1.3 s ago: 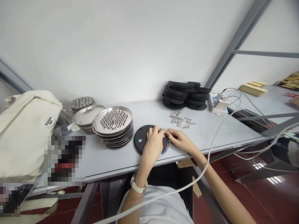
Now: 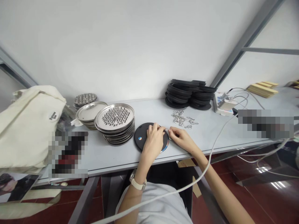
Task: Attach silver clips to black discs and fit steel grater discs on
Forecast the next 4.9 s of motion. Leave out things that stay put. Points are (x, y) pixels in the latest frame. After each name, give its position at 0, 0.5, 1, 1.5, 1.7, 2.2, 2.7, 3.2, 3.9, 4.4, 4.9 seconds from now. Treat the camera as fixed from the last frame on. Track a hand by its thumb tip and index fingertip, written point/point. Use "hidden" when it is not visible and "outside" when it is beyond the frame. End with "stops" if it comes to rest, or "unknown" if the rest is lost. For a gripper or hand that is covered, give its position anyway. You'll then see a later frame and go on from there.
black disc with steel grater face: (151, 138) (152, 137) (151, 136) (152, 137) (153, 137) (153, 137) (153, 138) (153, 137) (152, 137) (152, 138) (160, 137)
left hand: (163, 132)/(167, 130) (163, 132)/(167, 128) (161, 130)/(166, 130) (166, 134)/(167, 130) (165, 133)/(168, 130) (164, 133)/(167, 131) (164, 133)/(165, 131) (164, 133)/(165, 131) (163, 133)/(165, 131) (159, 131)/(163, 131) (149, 152)/(151, 143)
right hand: (168, 131)/(175, 137) (167, 132)/(170, 137) (168, 131)/(175, 137) (168, 131)/(173, 138) (168, 132)/(172, 138) (169, 131)/(167, 129) (168, 131)/(166, 130) (168, 133)/(165, 131) (169, 132)/(166, 133) (168, 132)/(167, 134) (176, 133)/(174, 134)

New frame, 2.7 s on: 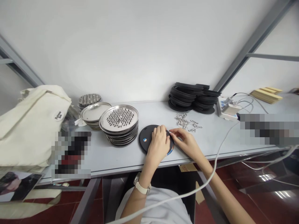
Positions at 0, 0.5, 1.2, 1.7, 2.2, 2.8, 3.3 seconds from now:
black disc with steel grater face: (156, 140) (156, 140) (156, 140) (156, 140) (164, 140) (172, 126) (184, 134)
left hand: (167, 136)/(169, 134) (167, 136)/(168, 133) (167, 136)/(169, 134) (163, 134)/(167, 133) (152, 155)/(155, 146) (176, 117)/(179, 114) (202, 113)/(193, 118)
right hand: (171, 134)/(169, 132) (171, 136)/(168, 133) (173, 135)/(170, 136) (172, 135)/(170, 136) (180, 136)/(178, 137) (177, 136)/(174, 135) (188, 128)/(184, 125)

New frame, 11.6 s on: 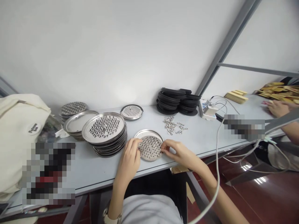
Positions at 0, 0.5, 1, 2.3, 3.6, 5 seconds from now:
left hand: (136, 150)/(143, 143) (135, 150)/(139, 138) (137, 149)/(141, 140) (136, 150)/(140, 140) (137, 150)/(143, 142) (138, 149)/(145, 142)
right hand: (163, 149)/(163, 152) (164, 144)/(163, 146) (164, 146)/(162, 149) (166, 144)/(165, 146) (165, 140)/(163, 141) (155, 139)/(149, 137)

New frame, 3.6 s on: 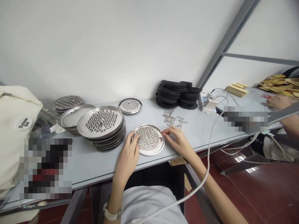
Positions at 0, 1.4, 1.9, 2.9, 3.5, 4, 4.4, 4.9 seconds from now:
small studded steel insert disc: (147, 138) (148, 142) stops
left hand: (136, 145)/(142, 136) (137, 143)/(144, 136) (161, 157)/(147, 129) (160, 158)/(150, 132) (159, 158)/(145, 129) (160, 156)/(151, 133) stops
right hand: (164, 135)/(162, 135) (154, 133)/(148, 131) (156, 133)/(148, 129) (152, 133)/(148, 133) (152, 133)/(149, 134) (152, 132)/(151, 134) (151, 130)/(150, 127) (150, 130)/(149, 128)

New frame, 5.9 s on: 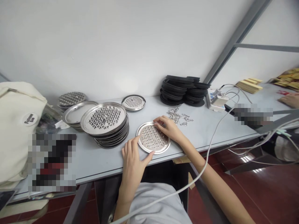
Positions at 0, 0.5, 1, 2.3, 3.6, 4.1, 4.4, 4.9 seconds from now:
perforated steel grater disc: (104, 118) (104, 118) (104, 118) (104, 117) (154, 128) (154, 134) stops
left hand: (151, 150)/(142, 137) (150, 150)/(142, 139) (150, 150)/(143, 140) (114, 131)/(115, 128) (143, 137)/(142, 138) (143, 145)/(141, 148) (142, 143)/(141, 149) (146, 143)/(141, 149)
right hand: (157, 124)/(154, 123) (156, 125)/(155, 126) (155, 126)/(156, 127) (155, 126)/(155, 127) (170, 118)/(166, 118) (166, 124)/(164, 124) (166, 125)/(164, 126) (166, 127)/(164, 127)

